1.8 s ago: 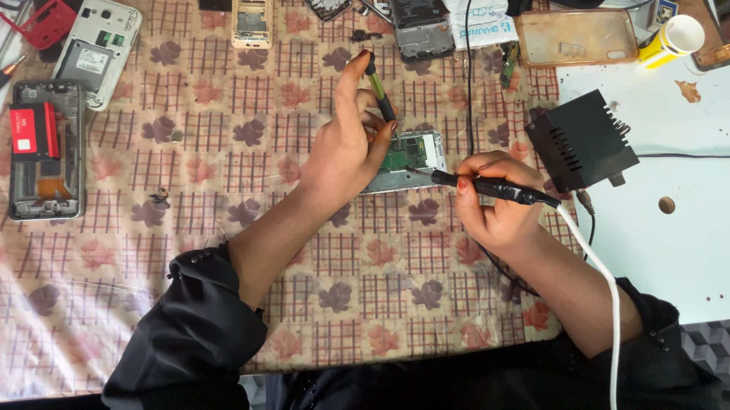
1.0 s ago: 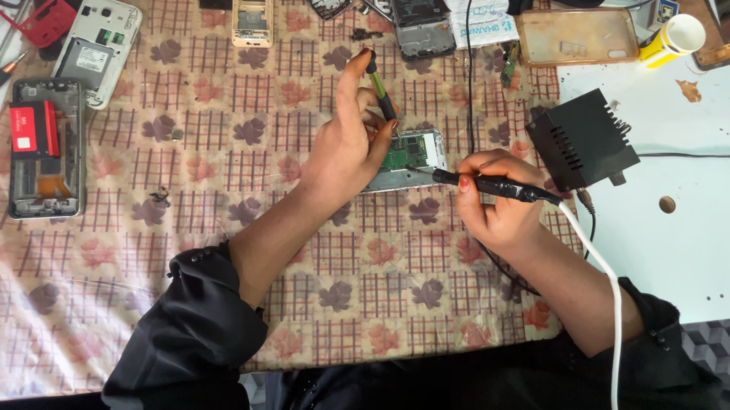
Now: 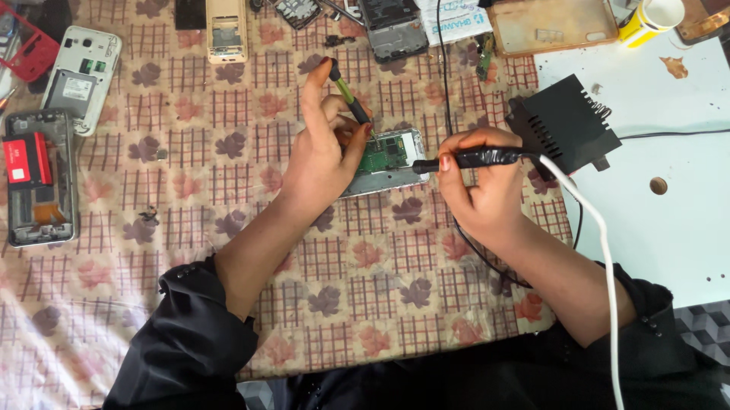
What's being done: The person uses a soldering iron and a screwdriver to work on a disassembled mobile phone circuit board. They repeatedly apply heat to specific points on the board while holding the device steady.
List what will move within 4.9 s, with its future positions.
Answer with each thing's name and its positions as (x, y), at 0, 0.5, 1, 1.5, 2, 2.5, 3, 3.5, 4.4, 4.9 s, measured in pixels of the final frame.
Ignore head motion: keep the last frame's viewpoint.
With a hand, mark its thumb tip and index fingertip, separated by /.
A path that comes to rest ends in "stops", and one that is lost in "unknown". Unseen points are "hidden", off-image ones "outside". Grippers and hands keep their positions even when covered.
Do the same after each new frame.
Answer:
black soldering iron with white cord: (468, 159) (457, 179) (464, 165) (457, 180) (455, 192) stops
right hand: (445, 159)/(470, 145) (430, 175)/(452, 164) (443, 162)/(468, 149) (432, 176)/(453, 167) (428, 186)/(452, 175) stops

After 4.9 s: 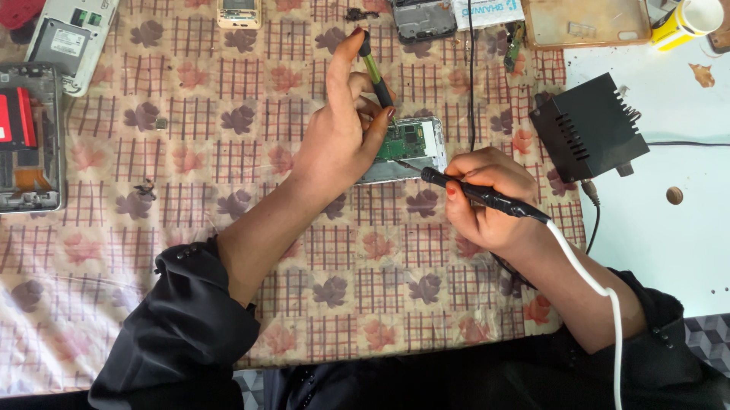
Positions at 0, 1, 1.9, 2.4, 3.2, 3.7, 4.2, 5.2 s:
black soldering iron with white cord: (473, 191) (480, 189) (495, 168) (493, 166) (489, 164) (481, 163) (481, 166) (486, 167)
green and black screwdriver: (378, 80) (361, 66) (374, 70) (366, 70) (369, 71) (368, 74) (371, 75) (378, 83)
left hand: (386, 113)/(345, 40) (377, 96)/(323, 26) (385, 105)/(336, 32) (379, 105)/(332, 27) (381, 105)/(340, 30) (379, 108)/(345, 29) (381, 109)/(348, 30) (387, 115)/(352, 41)
right hand: (448, 184)/(475, 176) (454, 184)/(482, 167) (468, 160)/(503, 149) (465, 159)/(498, 150) (464, 157)/(502, 145) (457, 157)/(492, 148) (455, 161)/(489, 149) (458, 168)/(477, 159)

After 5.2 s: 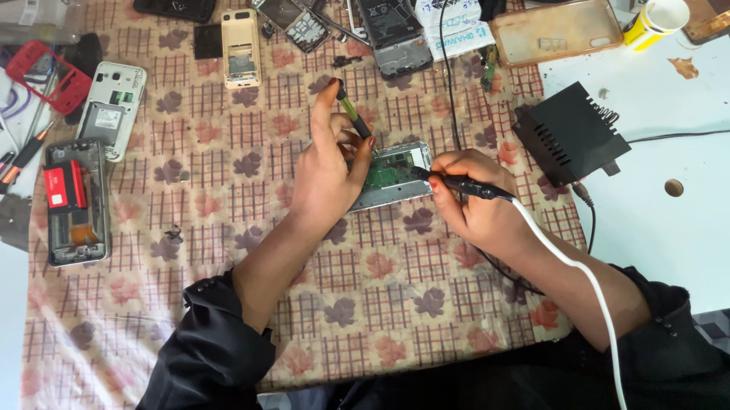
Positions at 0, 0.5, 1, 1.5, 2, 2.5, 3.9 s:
black soldering iron with white cord: (459, 182) (454, 184) (456, 184) (455, 189) (455, 182) (481, 148) (468, 164)
green and black screwdriver: (355, 117) (354, 120) (358, 119) (358, 118) (365, 127) (368, 131) (370, 132)
left hand: (368, 144)/(327, 86) (365, 146)/(328, 88) (367, 147)/(333, 89) (368, 147)/(334, 88) (375, 150)/(344, 96) (374, 151)/(354, 102) (374, 153)/(358, 102)
right hand: (434, 185)/(449, 176) (432, 188)/(441, 180) (432, 183)/(448, 175) (429, 188)/(442, 184) (433, 178)/(451, 168) (463, 150)/(485, 141) (447, 167)/(470, 152)

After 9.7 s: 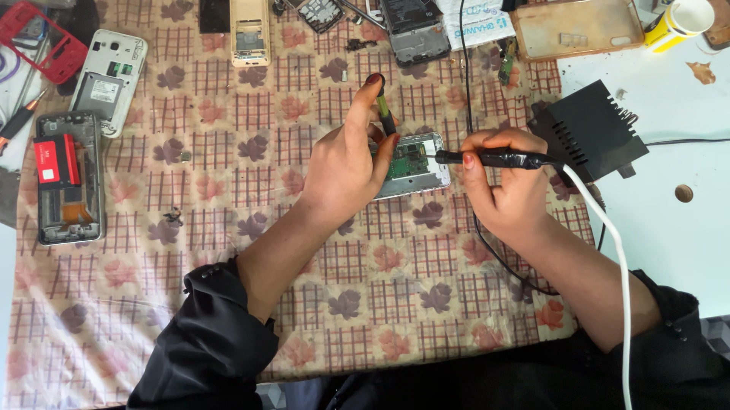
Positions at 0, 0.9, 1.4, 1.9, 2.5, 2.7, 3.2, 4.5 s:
black soldering iron with white cord: (489, 157) (490, 156) (491, 156) (491, 157) (487, 163) (487, 162) (486, 162) (474, 165)
green and black screwdriver: (384, 114) (385, 113) (384, 113) (385, 114) (378, 109) (361, 100) (351, 99) (354, 99)
left hand: (391, 138)/(370, 81) (391, 137)/(369, 80) (389, 137)/(369, 82) (390, 137)/(370, 81) (387, 136)/(356, 76) (373, 124)/(330, 60) (358, 125)/(315, 59) (367, 120)/(316, 57)
right hand: (469, 156)/(495, 144) (469, 157)/(494, 143) (471, 155)/(497, 141) (470, 155)/(496, 141) (464, 158)/(487, 147) (464, 160)/(489, 146) (464, 161)/(489, 147) (453, 167)/(474, 152)

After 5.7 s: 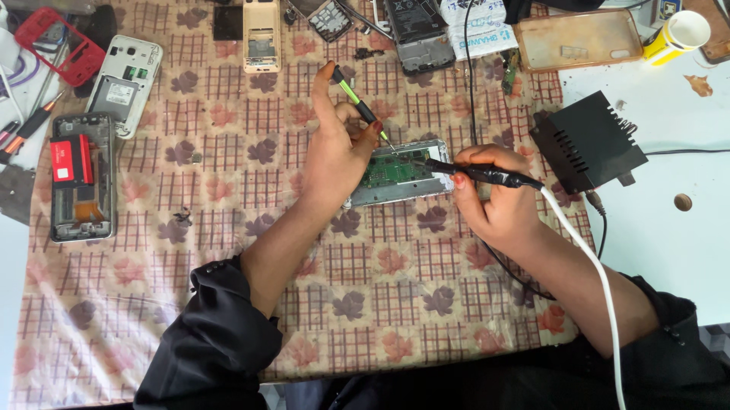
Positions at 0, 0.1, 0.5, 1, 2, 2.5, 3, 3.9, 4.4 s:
black soldering iron with white cord: (477, 172) (478, 171) (476, 170) (474, 173) (474, 171) (472, 177) (469, 178) stops
right hand: (458, 177)/(480, 159) (461, 175)/(481, 160) (460, 175)/(475, 159) (456, 177)/(468, 158) (454, 176)/(465, 161) (450, 182)/(460, 161) (447, 183)/(454, 165) stops

